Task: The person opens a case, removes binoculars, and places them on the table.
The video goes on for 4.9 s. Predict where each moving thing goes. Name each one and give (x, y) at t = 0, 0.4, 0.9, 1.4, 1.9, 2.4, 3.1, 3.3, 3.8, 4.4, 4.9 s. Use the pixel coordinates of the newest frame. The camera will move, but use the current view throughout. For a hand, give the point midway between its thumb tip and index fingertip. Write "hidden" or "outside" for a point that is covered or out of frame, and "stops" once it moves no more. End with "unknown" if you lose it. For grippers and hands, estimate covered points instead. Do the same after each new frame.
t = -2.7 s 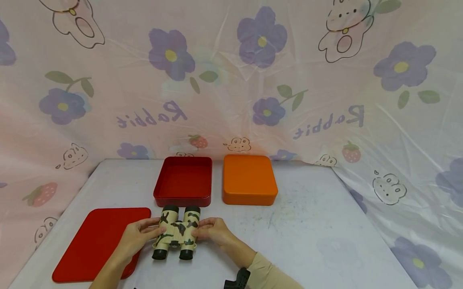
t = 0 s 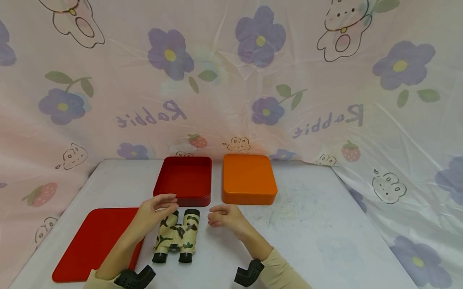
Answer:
left hand: (178, 202) (194, 199) (213, 197) (221, 192) (224, 183) (224, 177) (225, 172) (225, 171) (226, 173) stops
right hand: (211, 215) (223, 205) (236, 196) (249, 187) (261, 179) (272, 173) (280, 170) (281, 169) (279, 171) (276, 176) (275, 176)

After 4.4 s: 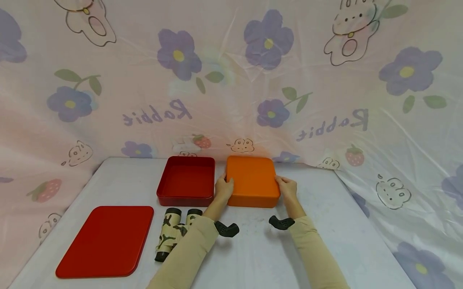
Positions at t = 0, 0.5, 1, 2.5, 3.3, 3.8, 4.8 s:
orange square lid: (252, 177) (253, 177) (253, 177) (253, 176) (255, 174) (258, 173) (270, 179)
left hand: (230, 176) (231, 176) (230, 176) (229, 178) (232, 173) (235, 172) (246, 178)
right hand: (279, 178) (279, 178) (279, 177) (279, 177) (282, 176) (285, 175) (297, 180)

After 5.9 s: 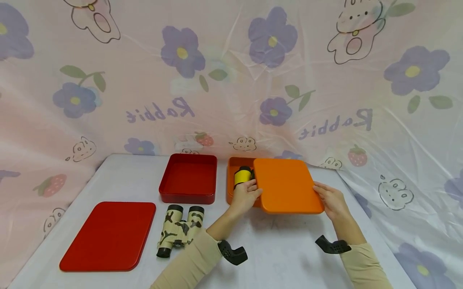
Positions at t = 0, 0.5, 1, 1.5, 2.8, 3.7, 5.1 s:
orange square lid: (287, 185) (293, 191) (298, 195) (303, 202) (314, 215) (320, 224) (321, 230)
left hand: (263, 185) (268, 191) (273, 196) (278, 203) (289, 216) (297, 224) (297, 231)

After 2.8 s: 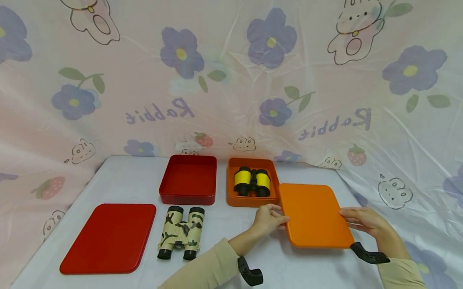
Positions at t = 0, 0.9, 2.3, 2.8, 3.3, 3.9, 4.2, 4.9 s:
orange square lid: (314, 214) (320, 223) (321, 230) stops
left hand: (289, 216) (297, 224) (298, 231) (298, 233) (296, 231) (295, 222) (292, 216) (280, 204)
right hand: (341, 215) (347, 223) (347, 229) (346, 231) unknown

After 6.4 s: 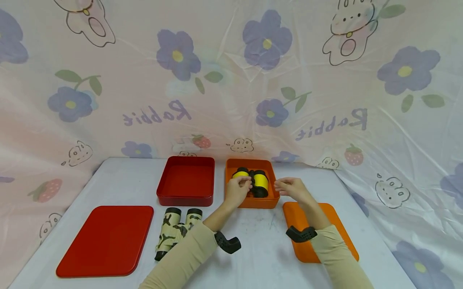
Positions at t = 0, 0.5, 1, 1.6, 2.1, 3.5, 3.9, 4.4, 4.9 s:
left hand: (253, 181) (246, 178) (244, 176) (241, 176) (240, 177) (240, 175) (240, 174) (239, 170) (238, 170)
right hand: (278, 183) (274, 180) (270, 180) (268, 181) (267, 180) (265, 180) (267, 177) (268, 174) (270, 174)

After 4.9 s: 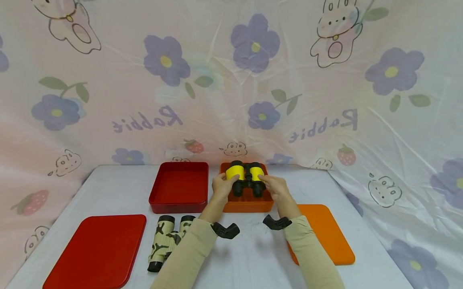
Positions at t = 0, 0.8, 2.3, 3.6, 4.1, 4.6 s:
yellow and black binoculars: (246, 177) (248, 180) (251, 200) (251, 228) (249, 232) (250, 236)
left hand: (232, 174) (234, 178) (233, 199) (235, 227) (234, 231) (234, 235)
right hand: (264, 177) (268, 179) (270, 198) (269, 226) (268, 230) (268, 234)

